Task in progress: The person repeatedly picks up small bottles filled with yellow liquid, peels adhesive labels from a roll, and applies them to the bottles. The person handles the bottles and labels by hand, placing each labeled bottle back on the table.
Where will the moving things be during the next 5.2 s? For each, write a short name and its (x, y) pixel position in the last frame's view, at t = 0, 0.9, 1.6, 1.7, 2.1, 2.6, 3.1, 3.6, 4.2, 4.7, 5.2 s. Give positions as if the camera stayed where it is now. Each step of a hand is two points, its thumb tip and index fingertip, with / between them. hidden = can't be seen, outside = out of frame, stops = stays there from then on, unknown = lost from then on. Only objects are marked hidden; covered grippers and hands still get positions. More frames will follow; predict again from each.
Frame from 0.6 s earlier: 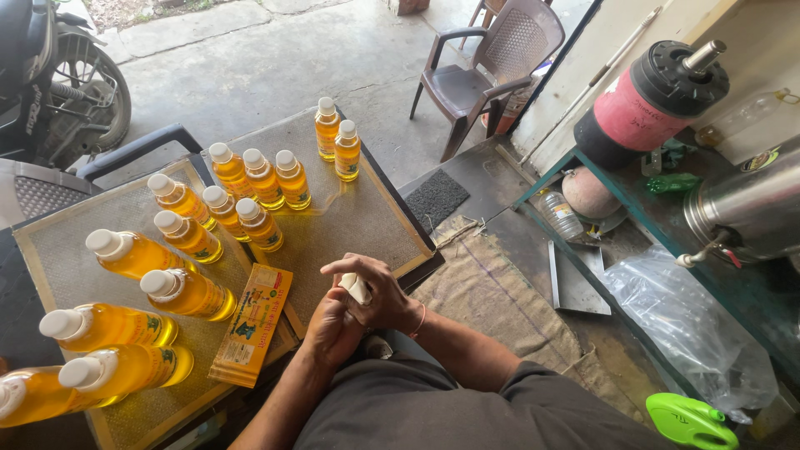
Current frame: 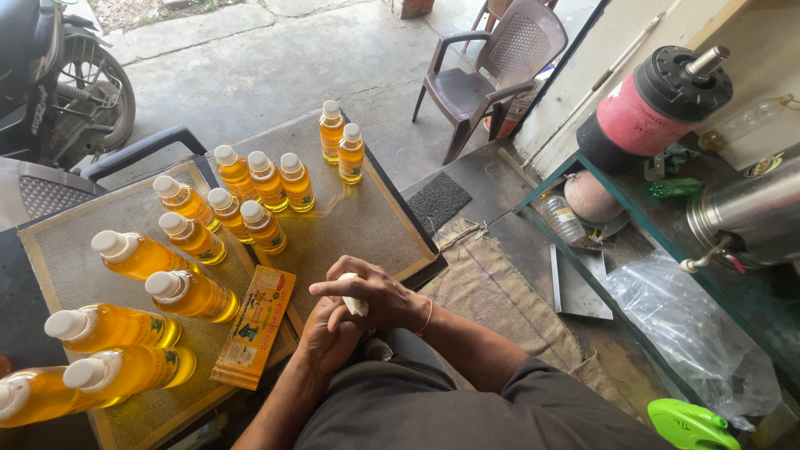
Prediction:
crumpled white paper wad: (354, 297) (348, 298) (375, 263) (399, 241) (324, 316) (331, 342) (338, 347) (396, 371) (609, 348) (666, 308) (683, 207)
left hand: (344, 287)/(360, 280) (359, 291)/(375, 283) (360, 293)/(380, 285) (358, 302)/(380, 290) (320, 312)/(329, 305) (330, 322)/(324, 307) (329, 314)/(328, 309) (327, 311)/(327, 307) (390, 268)/(386, 272) (686, 326)/(662, 288) (701, 213)/(692, 201)
right hand: (329, 325)/(315, 289) (331, 343)/(325, 281) (353, 270)/(351, 258) (371, 246)/(373, 244) (301, 322)/(310, 315) (297, 363)/(296, 336) (309, 340)/(329, 351) (374, 356)/(388, 375) (584, 332)/(597, 352) (651, 293)/(686, 264) (656, 204)/(696, 183)

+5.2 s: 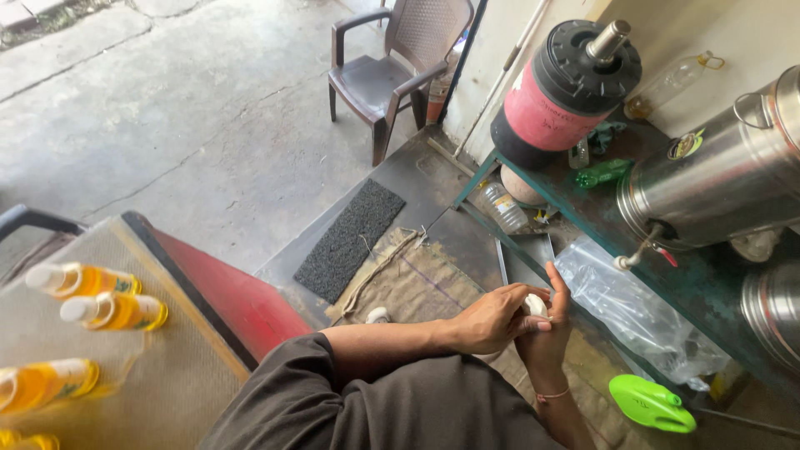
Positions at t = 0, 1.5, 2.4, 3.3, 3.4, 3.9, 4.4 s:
crumpled white paper wad: (535, 306) (453, 58) outside outside outside outside outside
left hand: (546, 326)/(547, 295) (451, 63)/(449, 59) outside outside outside outside outside
right hand: (509, 298)/(553, 266) (446, 37)/(440, 62) outside outside outside outside outside

